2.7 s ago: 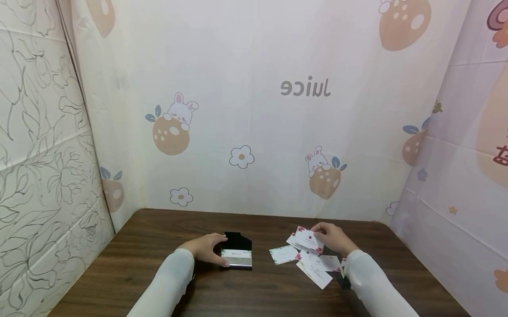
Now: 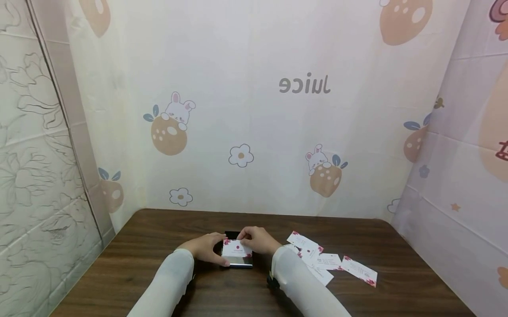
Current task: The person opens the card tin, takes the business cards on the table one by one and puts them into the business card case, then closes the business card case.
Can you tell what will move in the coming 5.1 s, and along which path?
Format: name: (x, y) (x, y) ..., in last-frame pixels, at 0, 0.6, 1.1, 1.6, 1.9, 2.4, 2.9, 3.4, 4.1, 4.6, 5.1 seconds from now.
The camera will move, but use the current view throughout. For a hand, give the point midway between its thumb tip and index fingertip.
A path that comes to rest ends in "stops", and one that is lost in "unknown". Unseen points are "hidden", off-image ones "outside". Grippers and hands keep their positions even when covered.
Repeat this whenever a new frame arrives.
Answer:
right hand: (247, 244) (248, 254) (246, 254) (247, 257) (248, 257) (260, 246) (288, 245) (310, 246) (317, 256) stops

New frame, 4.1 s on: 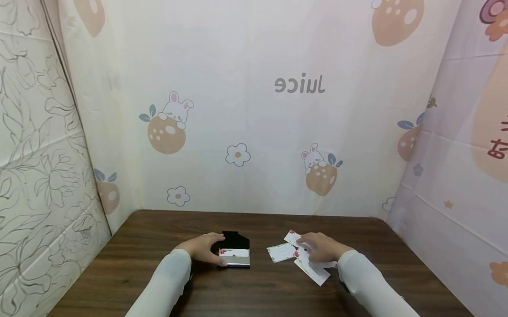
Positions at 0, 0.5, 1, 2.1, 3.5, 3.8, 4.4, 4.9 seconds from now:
white business card with red flowers: (305, 256) (304, 256) (305, 253) (307, 253) (309, 250) (303, 243) (275, 235) (250, 239)
right hand: (312, 254) (312, 257) (314, 254) (317, 254) (318, 244) (311, 237) (284, 230) (258, 233)

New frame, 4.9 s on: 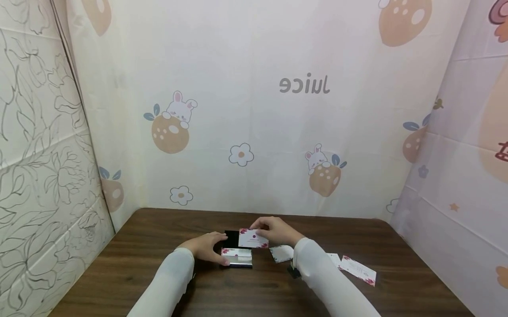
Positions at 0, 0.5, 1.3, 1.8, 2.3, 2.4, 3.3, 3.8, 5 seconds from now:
white business card with red flowers: (253, 239) (238, 243) (236, 248) (234, 252) stops
right hand: (261, 233) (245, 238) (245, 245) (244, 253) (246, 255) (246, 254) (276, 249) (302, 251) (357, 264)

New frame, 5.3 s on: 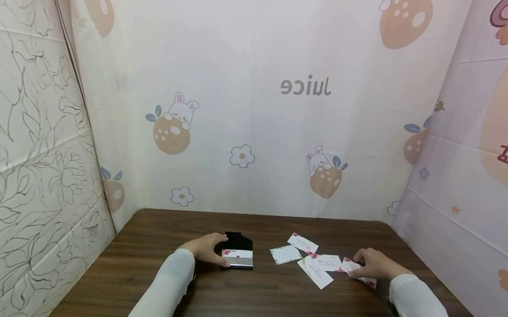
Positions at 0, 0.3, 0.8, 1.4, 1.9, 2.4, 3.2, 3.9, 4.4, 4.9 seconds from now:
white business card with red flowers: (358, 272) (358, 272) (359, 270) (359, 267) (358, 261) (331, 249) (262, 242) (238, 244) stops

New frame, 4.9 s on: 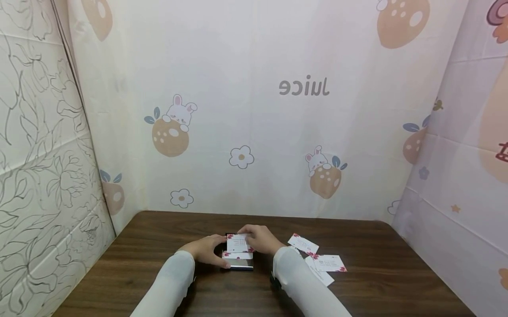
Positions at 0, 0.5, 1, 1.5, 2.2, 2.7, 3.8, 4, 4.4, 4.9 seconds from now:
white business card with red flowers: (240, 243) (237, 244) (237, 247) (235, 252) (234, 255) stops
right hand: (249, 238) (247, 239) (246, 242) (246, 251) (246, 258) (247, 257) (310, 249) (325, 253) (338, 263) (339, 267)

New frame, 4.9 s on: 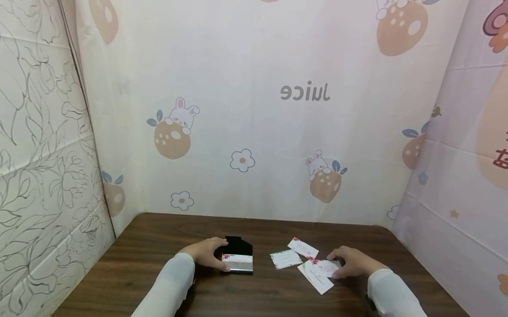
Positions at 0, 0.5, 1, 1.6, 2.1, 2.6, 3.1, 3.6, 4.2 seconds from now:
white business card with red flowers: (325, 268) (328, 268) (331, 267) (333, 263) (321, 254) (277, 244) (245, 245) (238, 247) (238, 250)
right hand: (339, 271) (341, 270) (344, 265) (346, 260) (334, 252) (291, 240) (259, 240) (250, 242) (251, 245)

